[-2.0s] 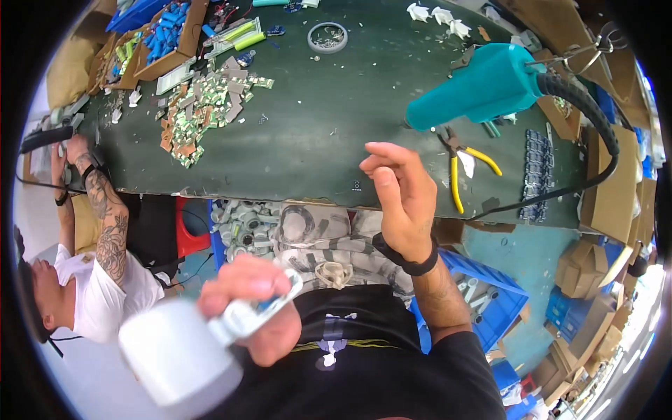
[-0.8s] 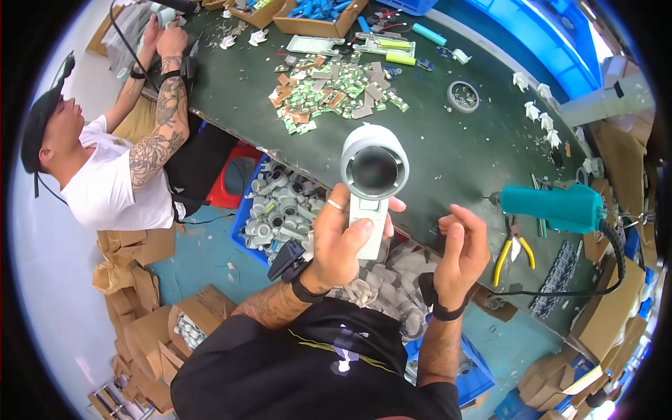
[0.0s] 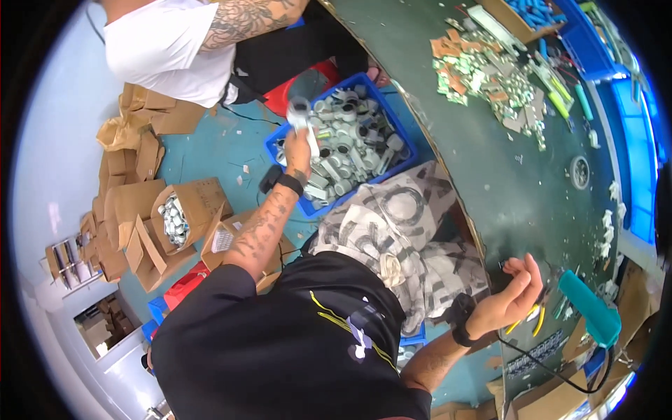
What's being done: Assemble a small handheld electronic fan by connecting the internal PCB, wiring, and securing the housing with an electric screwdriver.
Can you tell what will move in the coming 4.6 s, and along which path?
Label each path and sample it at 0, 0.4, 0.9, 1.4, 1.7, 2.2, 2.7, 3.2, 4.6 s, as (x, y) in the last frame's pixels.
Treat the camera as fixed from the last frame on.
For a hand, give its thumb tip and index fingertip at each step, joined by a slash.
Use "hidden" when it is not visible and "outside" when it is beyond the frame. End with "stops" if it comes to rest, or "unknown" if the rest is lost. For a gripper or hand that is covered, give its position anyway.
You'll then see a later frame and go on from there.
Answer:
white handheld fan: (302, 124) (294, 189) (302, 188) hidden hidden hidden hidden hidden hidden
white handheld fan: hidden hidden hidden hidden hidden hidden (398, 353) (474, 319) (525, 203)
left hand: (304, 130)/(311, 128) (298, 189)/(303, 189) (310, 172)/(320, 178) (331, 144)/(336, 145) (400, 122)/(406, 119) (437, 178)/(435, 172) (436, 273)/(438, 266) (461, 335)/(474, 318) (513, 211)/(531, 205)
right hand: (528, 274)/(529, 255) (530, 271)/(530, 253) (532, 274)/(532, 254) (433, 291)/(444, 281) (420, 341)/(414, 336) (402, 316)/(406, 315) (393, 362)/(390, 351) (461, 345)/(470, 310) (556, 312)/(567, 307)

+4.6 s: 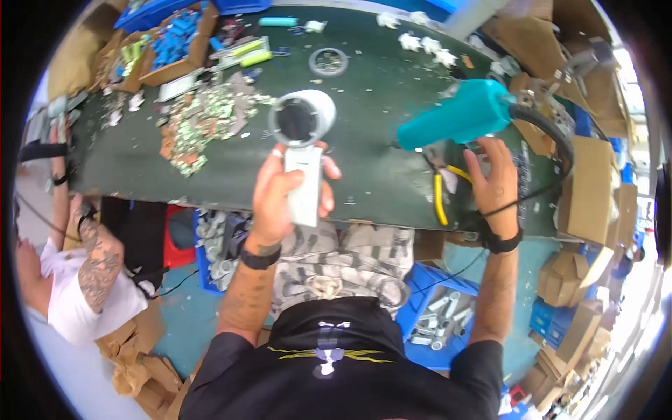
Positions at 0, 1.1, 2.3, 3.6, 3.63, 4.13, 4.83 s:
white handheld fan: (302, 152) (298, 153) (301, 162) (302, 158) (303, 154) (302, 145) (327, 162)
gray side strip with port cutouts: hidden (303, 191) (295, 206) hidden hidden hidden hidden
gray side strip: hidden hidden hidden hidden hidden (300, 199) (315, 201)
left hand: (296, 172)/(316, 142) (285, 149)/(315, 157) (283, 155)/(316, 170) (275, 151)/(320, 155) (275, 148)/(323, 153) (295, 152)/(299, 135) (304, 151)/(331, 150)
right hand: (472, 153)/(476, 137) (340, 221)/(328, 199) (333, 199)/(330, 192) (384, 274)/(402, 273) (404, 266)/(417, 269) (444, 261)/(443, 259) (331, 191)/(338, 193)

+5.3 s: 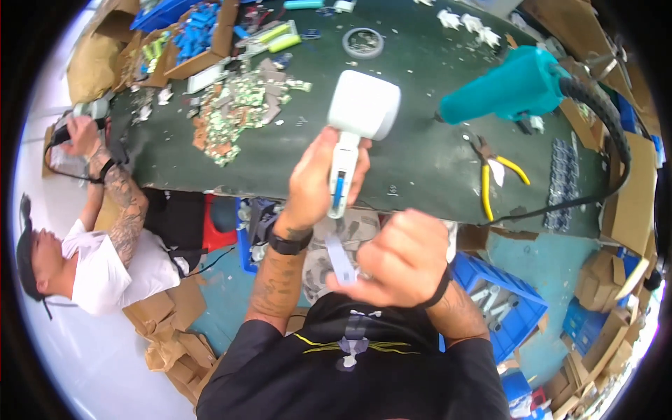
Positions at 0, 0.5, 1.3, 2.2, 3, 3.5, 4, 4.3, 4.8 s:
white handheld fan: (352, 139) (331, 135) (338, 142) (338, 144) (366, 136) (381, 155) stops
teal electric screwdriver: (504, 90) (504, 90) (504, 90) (491, 86) (506, 221) (486, 276) (443, 280) (429, 270) (429, 266)
small green-handled screwdriver: hidden hidden (523, 124) (517, 149) stops
gray side strip: (340, 260) (481, 242) hidden hidden hidden hidden hidden hidden hidden
white fan handle cover: hidden hidden hidden (341, 185) (370, 180) (381, 197) stops
left hand: (316, 129)/(363, 142) (310, 142)/(352, 127) (347, 161)/(343, 128) (320, 140)/(355, 153) (364, 138)/(386, 140) (389, 171)/(398, 162) (390, 172)/(398, 167) stops
right hand: (335, 268)/(372, 255) (480, 248)/(482, 246) (531, 158)/(530, 136) (542, 122)/(510, 70) (550, 244)/(488, 134) (554, 319)/(522, 139) (475, 379)/(491, 203) (471, 352)/(465, 207) (444, 288)/(445, 207)

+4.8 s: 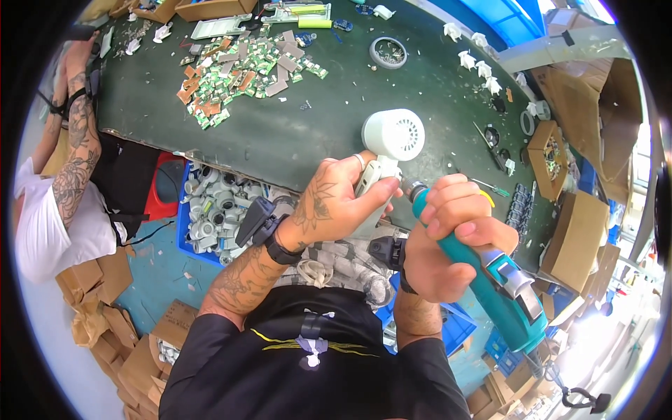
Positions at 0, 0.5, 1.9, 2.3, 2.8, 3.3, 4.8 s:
white handheld fan: (386, 166) (387, 159) (367, 125) (394, 165) (394, 165) (394, 160) (396, 227)
teal electric screwdriver: (483, 268) (503, 275) (512, 269) (498, 272) (491, 262) (483, 260) (508, 154)
white fan handle cover: (374, 208) (375, 203) (360, 167) (382, 207) (384, 207) (383, 205) (386, 251)
left hand: (393, 183)/(392, 182) (395, 178)/(394, 174) (379, 140)/(380, 130) (398, 181)/(394, 176) (397, 185)/(391, 180) (397, 184)/(391, 174) (398, 267)/(412, 238)
right hand: (465, 289)/(468, 226) (496, 313)/(508, 233) (501, 284)/(515, 210) (490, 314)/(516, 224) (482, 297)/(503, 216) (474, 281)/(473, 222) (509, 201)/(505, 166)

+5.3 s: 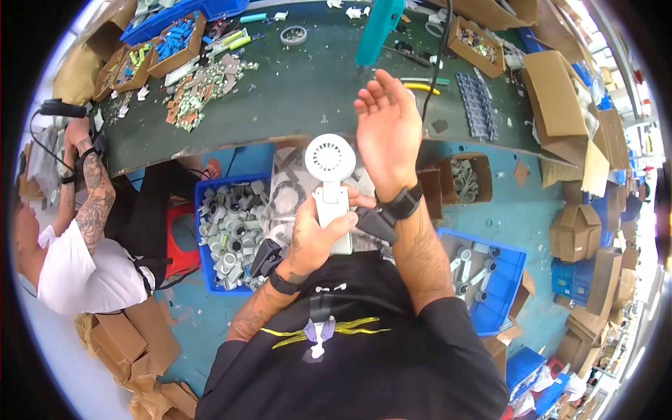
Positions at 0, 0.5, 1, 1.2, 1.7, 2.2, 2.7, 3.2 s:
white handheld fan: (332, 189) (307, 207) (292, 112) (294, 95) (301, 97) stops
white fan handle cover: (334, 216) (315, 230) (303, 139) (309, 115) (331, 112) (439, 92) (379, 62) (379, 62)
left hand: (350, 217)/(350, 190) (328, 229)/(327, 206) (271, 117)/(308, 108) (278, 102)/(308, 90) (285, 100)/(314, 91) (286, 101)/(311, 98) (288, 97)/(314, 95) (282, 82)/(307, 76)
right hand: (398, 83)/(380, 73) (306, 141)/(301, 134) (324, 114)/(327, 98) (302, 125)/(309, 85) (325, 130)/(337, 87) (444, 89)/(442, 90) (433, 53)/(433, 53) (514, 135)/(489, 126)

